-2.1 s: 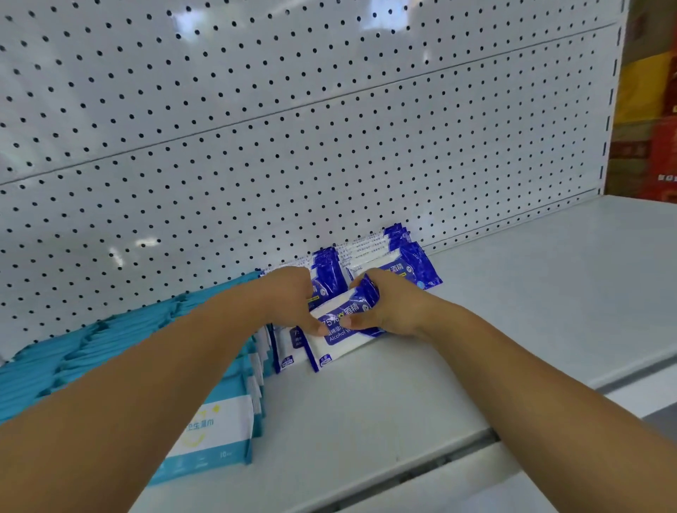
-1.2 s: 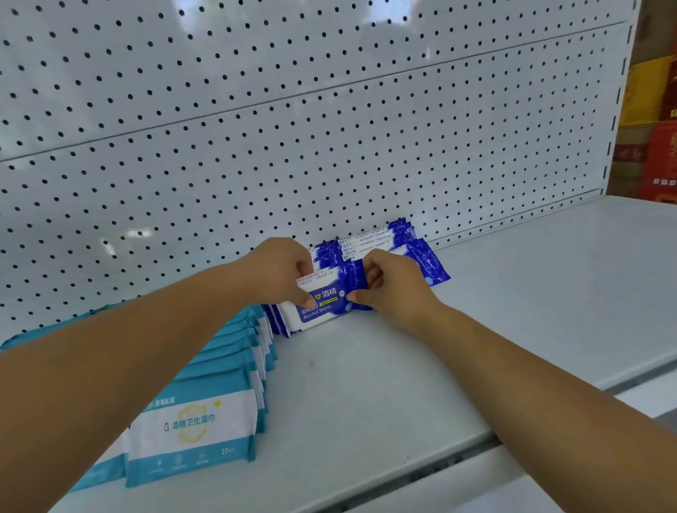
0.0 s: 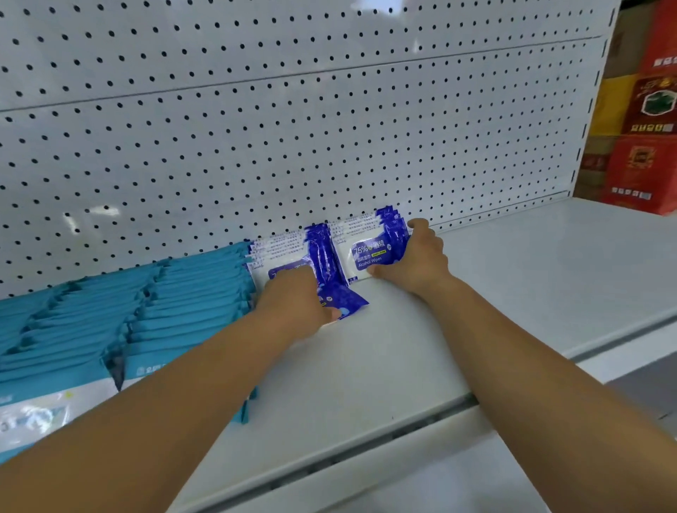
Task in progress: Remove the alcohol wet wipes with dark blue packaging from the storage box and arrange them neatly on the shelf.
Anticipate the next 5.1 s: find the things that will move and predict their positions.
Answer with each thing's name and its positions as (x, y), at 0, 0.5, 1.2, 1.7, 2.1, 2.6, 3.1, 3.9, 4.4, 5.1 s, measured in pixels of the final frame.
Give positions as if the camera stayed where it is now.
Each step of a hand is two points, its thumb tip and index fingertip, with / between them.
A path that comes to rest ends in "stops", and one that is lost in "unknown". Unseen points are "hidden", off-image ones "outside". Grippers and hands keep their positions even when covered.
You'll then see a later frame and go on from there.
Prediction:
dark blue and white wipes pack: (332, 300) (313, 317) (310, 272) (310, 272) (307, 272) (280, 282) stops
dark blue and white wipes pack: hidden hidden hidden hidden hidden hidden outside outside outside (588, 326)
dark blue and white wipes pack: hidden hidden hidden hidden hidden hidden hidden hidden outside (477, 290)
left hand: (340, 309)/(315, 290) (334, 314)/(306, 291) (319, 281)/(301, 250) (311, 295)/(311, 238) (309, 296)/(306, 234) (392, 292)/(376, 249) outside outside outside (515, 286)/(514, 266)
right hand: (367, 267)/(405, 229) (365, 268)/(403, 225) (363, 266)/(395, 218) (358, 275)/(395, 216) (358, 271)/(392, 215) (436, 262)/(443, 224) outside outside outside (549, 292)/(540, 260)

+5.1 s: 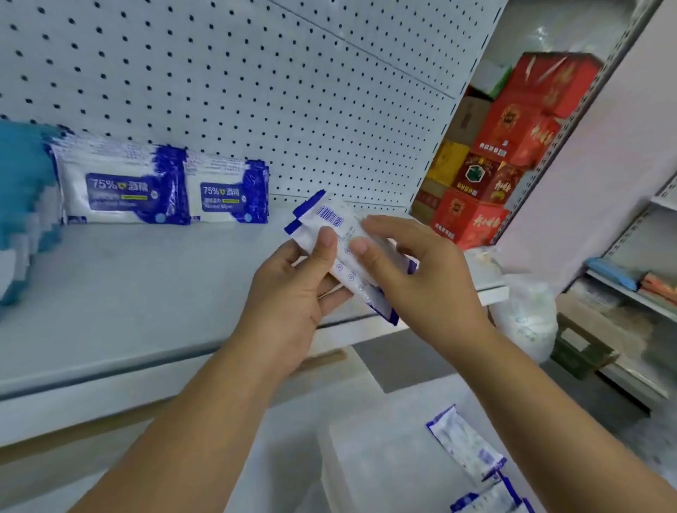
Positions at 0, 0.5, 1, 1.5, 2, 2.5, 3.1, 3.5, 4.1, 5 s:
dark blue and white wipes pack: (354, 249) (191, 101) (227, 151) (249, 174) (229, 166) (225, 191) (219, 183) (180, 182) stops
dark blue and white wipes pack: (305, 235) (181, 139) (144, 179) (156, 184) (123, 176) (125, 187) (125, 187) (145, 170) (124, 127) (198, 158)
left hand: (330, 234)/(339, 226) (184, 123)/(205, 147) (134, 161)/(152, 171) (149, 170)/(142, 159) (110, 160)/(95, 153) (113, 172)/(100, 164) (115, 172)/(98, 165) (126, 160)/(125, 150) (159, 119)/(181, 132) (200, 190)/(190, 188)
right hand: (352, 245)/(356, 224) (223, 121)/(232, 121) (244, 152)/(240, 160) (238, 178)/(251, 178) (235, 186)/(254, 165) (236, 201)/(243, 175) (217, 207)/(244, 167) (210, 165)/(211, 179) (231, 139)/(192, 146) (230, 156)/(225, 162)

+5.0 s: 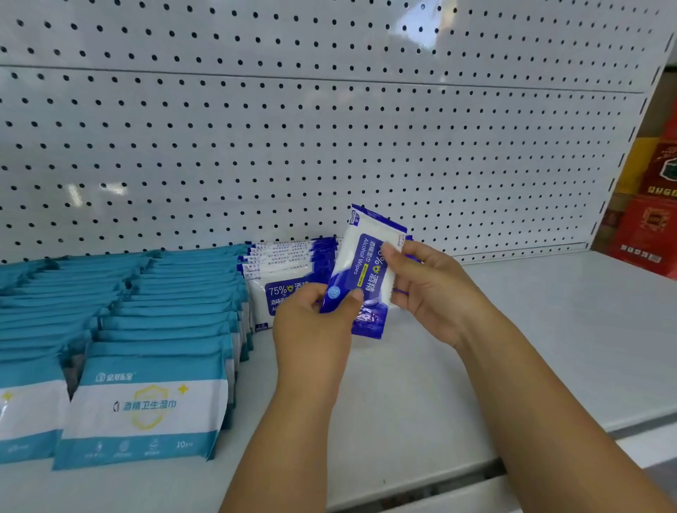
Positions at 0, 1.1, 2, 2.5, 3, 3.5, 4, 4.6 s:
dark blue and white wipes pack: (366, 269) (307, 305) (303, 294) (303, 301) (303, 310) stops
left hand: (360, 288)/(351, 288) (341, 369)/(307, 349) (355, 371)/(302, 353) (352, 371)/(305, 363) (539, 434)/(490, 373) outside outside outside
right hand: (384, 247)/(377, 250) (297, 303)/(286, 251) (306, 322)/(306, 269) (319, 323)/(321, 270) (573, 414)/(562, 351) outside outside outside

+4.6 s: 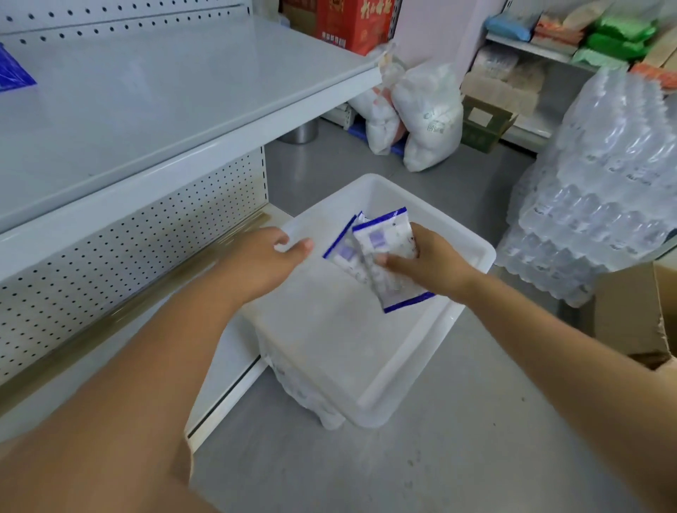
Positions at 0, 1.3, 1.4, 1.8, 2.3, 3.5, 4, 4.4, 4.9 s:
dark blue and white wipes pack: (391, 260) (184, 179) (67, 142) outside outside outside outside outside outside
dark blue and white wipes pack: hidden hidden (162, 151) (35, 87) outside outside outside outside outside
left hand: (312, 233)/(291, 240) (227, 158)/(238, 163) (174, 118)/(223, 159) (52, 125)/(111, 123) outside outside outside outside outside
right hand: (374, 255)/(385, 244) (270, 163)/(260, 163) (251, 142)/(227, 147) (175, 109)/(184, 95) outside/(9, 68) outside outside outside outside

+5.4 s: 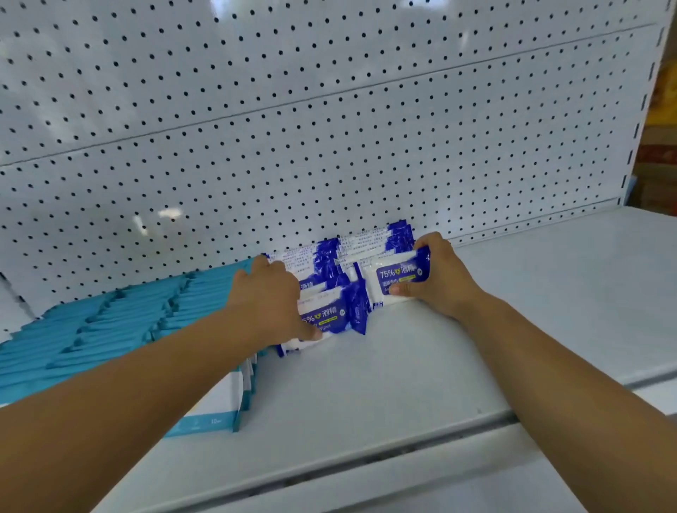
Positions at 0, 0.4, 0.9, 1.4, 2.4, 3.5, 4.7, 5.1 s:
dark blue and white wipes pack: (326, 313) (327, 307) (317, 294) (327, 292) (304, 295) stops
dark blue and white wipes pack: hidden hidden hidden hidden outside outside outside (439, 367)
dark blue and white wipes pack: hidden hidden hidden hidden outside outside (548, 371) (336, 273)
left hand: (323, 330)/(291, 309) (326, 332)/(306, 286) (313, 313)/(303, 259) (327, 308)/(308, 259) outside outside/(579, 504) (554, 437)/(574, 446) (287, 290)/(295, 289)
right hand: (390, 290)/(412, 253) (389, 290)/(413, 251) (376, 288)/(404, 245) (385, 276)/(409, 233) outside outside outside/(674, 460) (415, 353)/(426, 327)

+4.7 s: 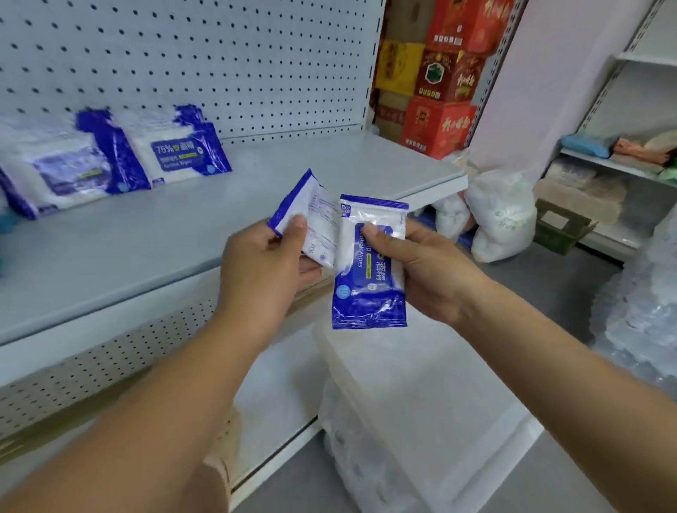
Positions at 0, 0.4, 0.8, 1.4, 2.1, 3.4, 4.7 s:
dark blue and white wipes pack: (370, 262) (231, 208) (182, 160) (185, 154) (149, 177) (190, 180) (172, 150)
dark blue and white wipes pack: (311, 219) (113, 127) (72, 115) (104, 144) (140, 124) (83, 180) (102, 178)
left hand: (302, 217)/(313, 221) (36, 114)/(50, 117) (21, 118)/(14, 100) (46, 135)/(33, 117) (12, 106)/(75, 120) (55, 179)/(26, 146) (92, 195)/(69, 149)
right hand: (367, 232)/(357, 225) (209, 193)/(219, 178) (163, 152)/(189, 132) (179, 159)/(168, 129) (111, 148)/(112, 135) (183, 184)/(177, 162) (164, 168)/(145, 109)

